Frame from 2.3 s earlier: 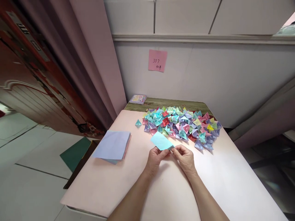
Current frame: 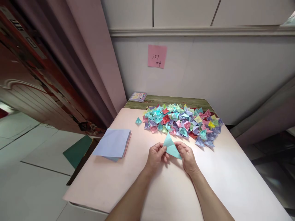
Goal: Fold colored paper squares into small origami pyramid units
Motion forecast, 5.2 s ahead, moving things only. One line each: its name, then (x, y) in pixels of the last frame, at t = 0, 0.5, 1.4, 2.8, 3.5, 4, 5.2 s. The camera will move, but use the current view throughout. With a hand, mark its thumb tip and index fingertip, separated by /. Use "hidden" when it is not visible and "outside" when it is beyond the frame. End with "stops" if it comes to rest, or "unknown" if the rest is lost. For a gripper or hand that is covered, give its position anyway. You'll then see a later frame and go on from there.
turquoise origami paper: (171, 147) (171, 152) (172, 152) (177, 153) (180, 156) (170, 145) (167, 145)
left hand: (168, 147)/(168, 149) (169, 149)/(170, 151) (169, 148)/(170, 151) (174, 160)/(176, 151) (173, 158)/(178, 153) (171, 151)/(171, 157) (167, 145)/(171, 149)
right hand: (178, 145)/(173, 145) (175, 148)/(175, 150) (175, 149)/(174, 149) (174, 151)/(175, 146) (173, 155)/(174, 147) (179, 148)/(172, 147) (172, 150)/(170, 149)

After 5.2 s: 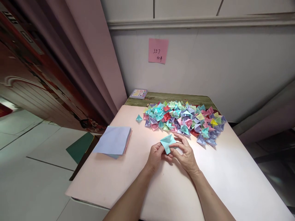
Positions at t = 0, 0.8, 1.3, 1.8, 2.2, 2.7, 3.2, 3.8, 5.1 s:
turquoise origami paper: (168, 143) (171, 144) (170, 143) (168, 143) (172, 147) (170, 148) (171, 148) (174, 151) (171, 146)
left hand: (167, 143)/(171, 147) (170, 146)/(172, 149) (168, 145)/(172, 147) (172, 147)/(169, 146) (169, 145)/(169, 147) (168, 144)/(169, 146) (168, 145)/(170, 146) (170, 151)/(176, 143) (175, 151)/(174, 154)
right hand: (173, 148)/(170, 147) (172, 149)/(173, 138) (173, 148)/(169, 146) (172, 146)/(171, 146) (175, 144)/(172, 149) (173, 146)/(171, 150) (173, 145)/(171, 147) (174, 152)/(172, 148) (173, 146)/(174, 149)

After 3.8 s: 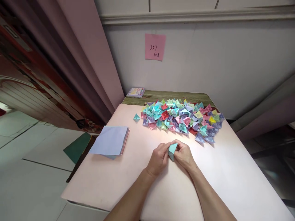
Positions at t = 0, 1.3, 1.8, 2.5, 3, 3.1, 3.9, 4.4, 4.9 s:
turquoise origami paper: (172, 150) (168, 146) (171, 151) (168, 145) (167, 145) (167, 145) (167, 143) (168, 142) (167, 144)
left hand: (167, 151)/(174, 142) (173, 150)/(172, 154) (173, 149)/(171, 155) (171, 148)/(167, 147) (171, 148)/(169, 149) (171, 148)/(170, 149) (169, 147)/(169, 147) (169, 146)/(170, 148) (169, 146)/(167, 146)
right hand: (172, 151)/(170, 147) (171, 145)/(172, 148) (171, 145)/(172, 148) (171, 144)/(172, 147) (171, 145)/(171, 141) (170, 146)/(169, 142) (172, 149)/(165, 143) (170, 147)/(166, 139) (170, 146)/(167, 143)

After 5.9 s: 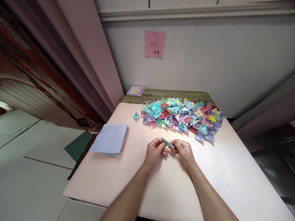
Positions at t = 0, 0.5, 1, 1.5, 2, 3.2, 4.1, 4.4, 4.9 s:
left hand: (167, 143)/(167, 144) (166, 143)/(167, 142) (166, 143)/(166, 141) (166, 144)/(167, 143) (164, 142)/(165, 141) (170, 147)/(169, 150) (168, 145)/(169, 149) stops
right hand: (173, 142)/(170, 146) (170, 145)/(168, 148) (171, 144)/(169, 148) (171, 145)/(172, 140) (170, 148)/(166, 144) (170, 144)/(171, 145) (172, 146)/(168, 142) (173, 148)/(166, 146) (171, 145)/(168, 140)

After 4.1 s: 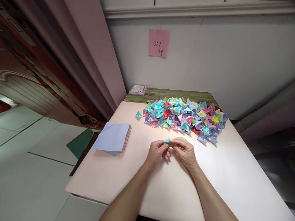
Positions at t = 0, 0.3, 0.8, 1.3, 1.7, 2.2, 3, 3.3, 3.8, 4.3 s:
turquoise origami paper: (166, 141) (168, 142) (169, 142) (169, 142) (169, 147) (166, 161) (168, 147) (169, 149) stops
left hand: (170, 144)/(171, 149) (170, 144)/(171, 148) (172, 145)/(172, 148) (171, 145)/(169, 141) (169, 144)/(168, 147) (154, 136)/(154, 133) (157, 138)/(159, 136) (162, 143)/(165, 141) (165, 146)/(168, 146) (164, 148)/(167, 148)
right hand: (174, 145)/(170, 142) (175, 148)/(168, 145) (173, 145)/(170, 140) (173, 144)/(170, 144) (172, 144)/(170, 148) (183, 138)/(178, 139) (172, 150)/(171, 148) (175, 144)/(175, 144) (175, 147)/(173, 147) (177, 149)/(172, 147)

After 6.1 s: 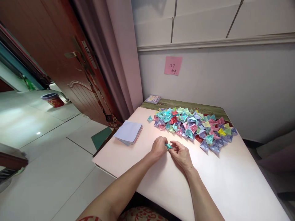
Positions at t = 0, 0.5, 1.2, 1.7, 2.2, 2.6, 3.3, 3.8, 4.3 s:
left hand: (166, 148)/(168, 145) (168, 148)/(169, 149) (166, 148)/(168, 147) (166, 149)/(168, 147) (167, 149)/(167, 150) (165, 150)/(165, 152) (161, 150)/(163, 150) stops
right hand: (171, 149)/(170, 143) (173, 150)/(170, 149) (170, 150)/(170, 150) (169, 150)/(169, 150) (169, 151)/(169, 151) (170, 150)/(169, 147) (175, 147)/(174, 145) (168, 154)/(165, 149) (166, 152)/(163, 151)

